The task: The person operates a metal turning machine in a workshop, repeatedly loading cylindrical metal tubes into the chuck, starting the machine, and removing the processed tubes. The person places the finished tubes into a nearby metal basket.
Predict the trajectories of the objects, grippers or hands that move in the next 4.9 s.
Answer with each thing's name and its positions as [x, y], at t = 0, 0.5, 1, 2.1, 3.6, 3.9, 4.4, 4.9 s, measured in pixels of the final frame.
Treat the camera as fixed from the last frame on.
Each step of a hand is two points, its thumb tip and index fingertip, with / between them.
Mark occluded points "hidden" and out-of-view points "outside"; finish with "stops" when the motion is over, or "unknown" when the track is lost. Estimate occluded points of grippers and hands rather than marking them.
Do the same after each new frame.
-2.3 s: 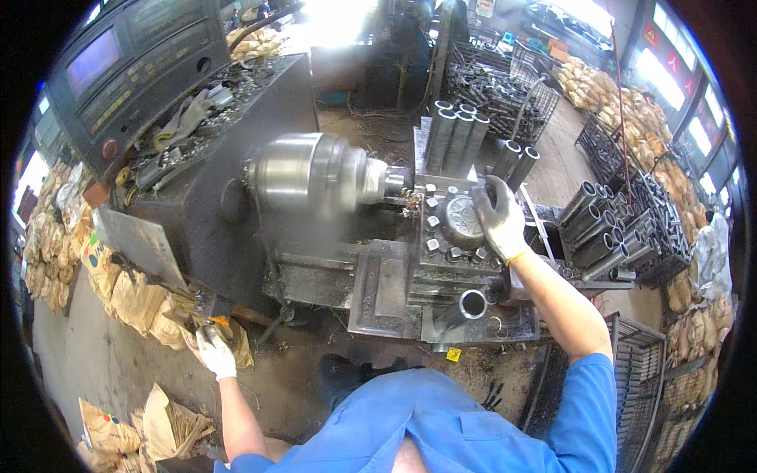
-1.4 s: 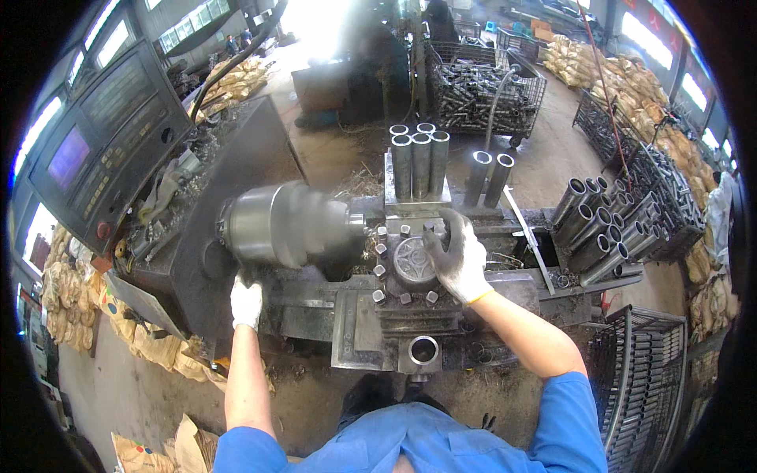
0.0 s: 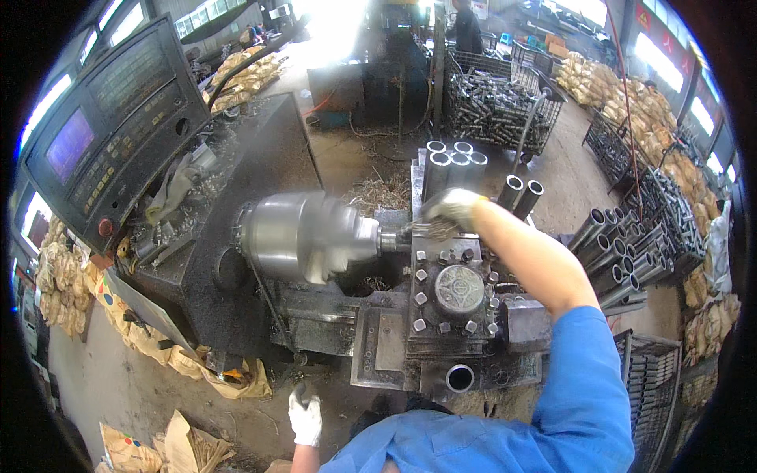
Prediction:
steel tube: [388, 240] [388, 240] [419, 246] [451, 246] hidden hidden [439, 230] [584, 233]
steel tube: [450, 377] [450, 377] [450, 377] [450, 377] [416, 246] [407, 247] [390, 240] [390, 240]
left hand: [313, 398]/[300, 385] [348, 345]/[341, 317] [380, 248]/[384, 229] [382, 253]/[380, 234] [241, 380]/[247, 381] [211, 387]/[224, 390] [213, 388]/[215, 390] [136, 216]/[116, 193]
right hand: [422, 218]/[409, 210] [398, 230]/[405, 223] [455, 255]/[446, 261] [474, 268]/[464, 254] [446, 262]/[448, 247] [432, 266]/[420, 240] [464, 254]/[464, 248] [579, 237]/[592, 218]

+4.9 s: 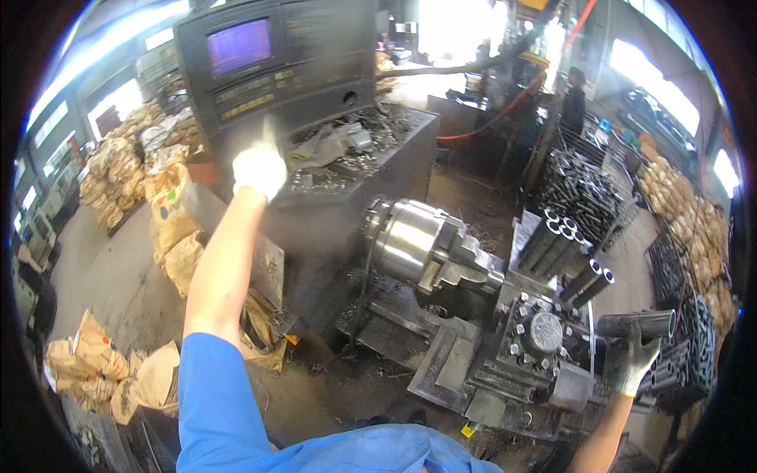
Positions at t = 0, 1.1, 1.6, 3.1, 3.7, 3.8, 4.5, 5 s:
steel tube: [635, 324] [405, 454] outside hidden hidden hidden hidden hidden
left hand: [272, 152]/[260, 120] [390, 470]/[377, 455] outside unknown
right hand: [631, 325]/[645, 313] outside outside unknown

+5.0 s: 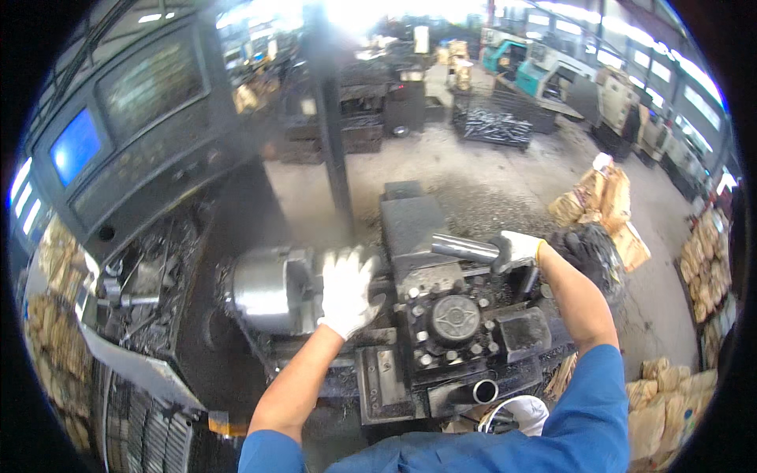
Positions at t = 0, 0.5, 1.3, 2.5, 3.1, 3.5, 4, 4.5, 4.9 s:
steel tube: [472, 394] [472, 394] [441, 354] [377, 283] [372, 286] [372, 286] hidden hidden hidden
steel tube: [466, 250] [572, 367] [496, 423] hidden hidden [497, 428] [426, 460] outside outside
left hand: [383, 293]/[377, 255] [391, 277]/[383, 269] [311, 360]/[308, 348] [227, 433]/[232, 426] [229, 294]/[215, 264] [218, 211]/[178, 186] outside outside unknown
right hand: [498, 272]/[481, 254] [555, 402]/[561, 389] [480, 355]/[471, 319] [380, 277]/[367, 256] [543, 396]/[547, 399] [489, 429]/[485, 427] [456, 410]/[458, 408] [343, 424]/[343, 422] outside

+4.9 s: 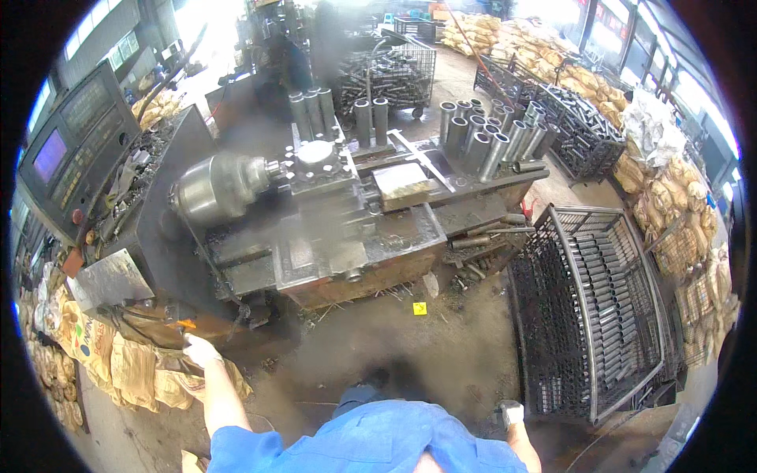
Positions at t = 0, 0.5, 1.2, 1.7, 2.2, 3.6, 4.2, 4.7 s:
steel tube: [502, 419] [490, 436] [610, 370] [540, 384] [546, 386] hidden hidden hidden
steel tube: hidden hidden hidden hidden hidden [273, 228] [306, 240] [289, 247]
left hand: [185, 332]/[189, 342] [172, 333]/[177, 334] [540, 312]/[545, 297] [583, 306]/[583, 304] [581, 309]/[582, 305] [300, 240]/[292, 233] [323, 248]/[304, 236] [315, 263]/[290, 236]
right hand: [497, 410]/[497, 410] [470, 435]/[468, 431] [602, 375]/[602, 371] [537, 386]/[536, 389] [542, 394]/[541, 396] [354, 242]/[357, 232] [343, 129]/[338, 126] [316, 158]/[319, 156]

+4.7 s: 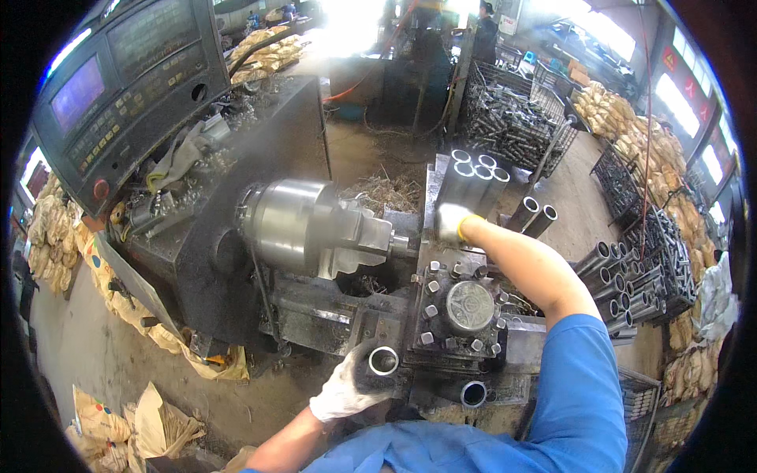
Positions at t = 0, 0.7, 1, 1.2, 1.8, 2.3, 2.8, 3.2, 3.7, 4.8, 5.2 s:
steel tube: [400, 246] [424, 251] [466, 259] [469, 254] [469, 259] [469, 262] [458, 240] [572, 231] [462, 418] outside outside
steel tube: [380, 365] [388, 363] [388, 363] [388, 367] [446, 232] [408, 244] [409, 245] [409, 245] [409, 245] hidden hidden
left hand: [400, 393]/[383, 341] [396, 259]/[402, 234] [395, 298]/[390, 258] [399, 380]/[393, 336] [324, 318]/[317, 304] [193, 368]/[210, 371] [202, 357]/[212, 358] [164, 214]/[142, 190] [257, 283]/[230, 229] outside outside
right hand: [447, 232]/[450, 230] [451, 269]/[448, 265] [497, 283]/[499, 269] [496, 258]/[503, 245] [477, 257]/[483, 239] [414, 254]/[406, 231] [478, 263]/[469, 247] [554, 241]/[568, 219] [413, 423]/[412, 391] outside outside

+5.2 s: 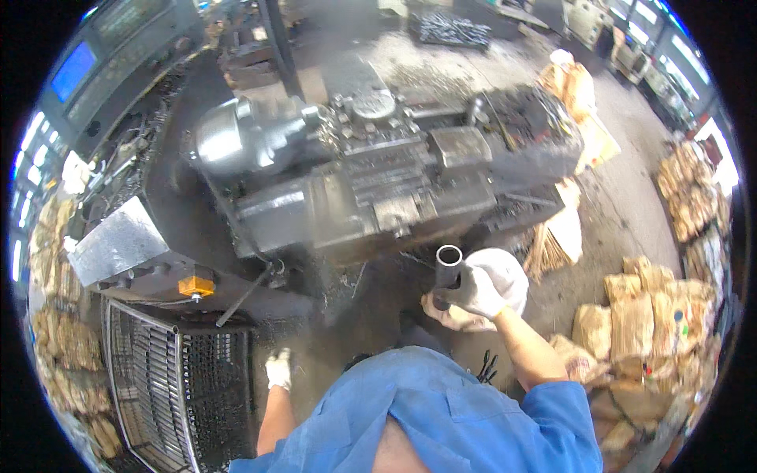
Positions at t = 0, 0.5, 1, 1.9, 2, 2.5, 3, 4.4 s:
steel tube: [311, 117] [311, 117] [311, 117] [311, 117] [311, 117] [339, 121] [350, 122] [421, 80]
steel tube: [447, 276] [400, 202] [388, 176] stops
left hand: [281, 350]/[274, 347] [197, 319]/[192, 322] [207, 325]/[207, 325] [286, 215]/[275, 192] [297, 163]/[295, 134] [317, 137]/[311, 112] [316, 127]/[315, 110] [303, 125]/[300, 96]
right hand: [434, 298]/[442, 274] [387, 219]/[398, 195] [361, 111]/[345, 99] [393, 105]/[385, 104] [364, 107]/[360, 107] [356, 130]/[356, 129] [382, 129]/[370, 120] [377, 183]/[383, 166]

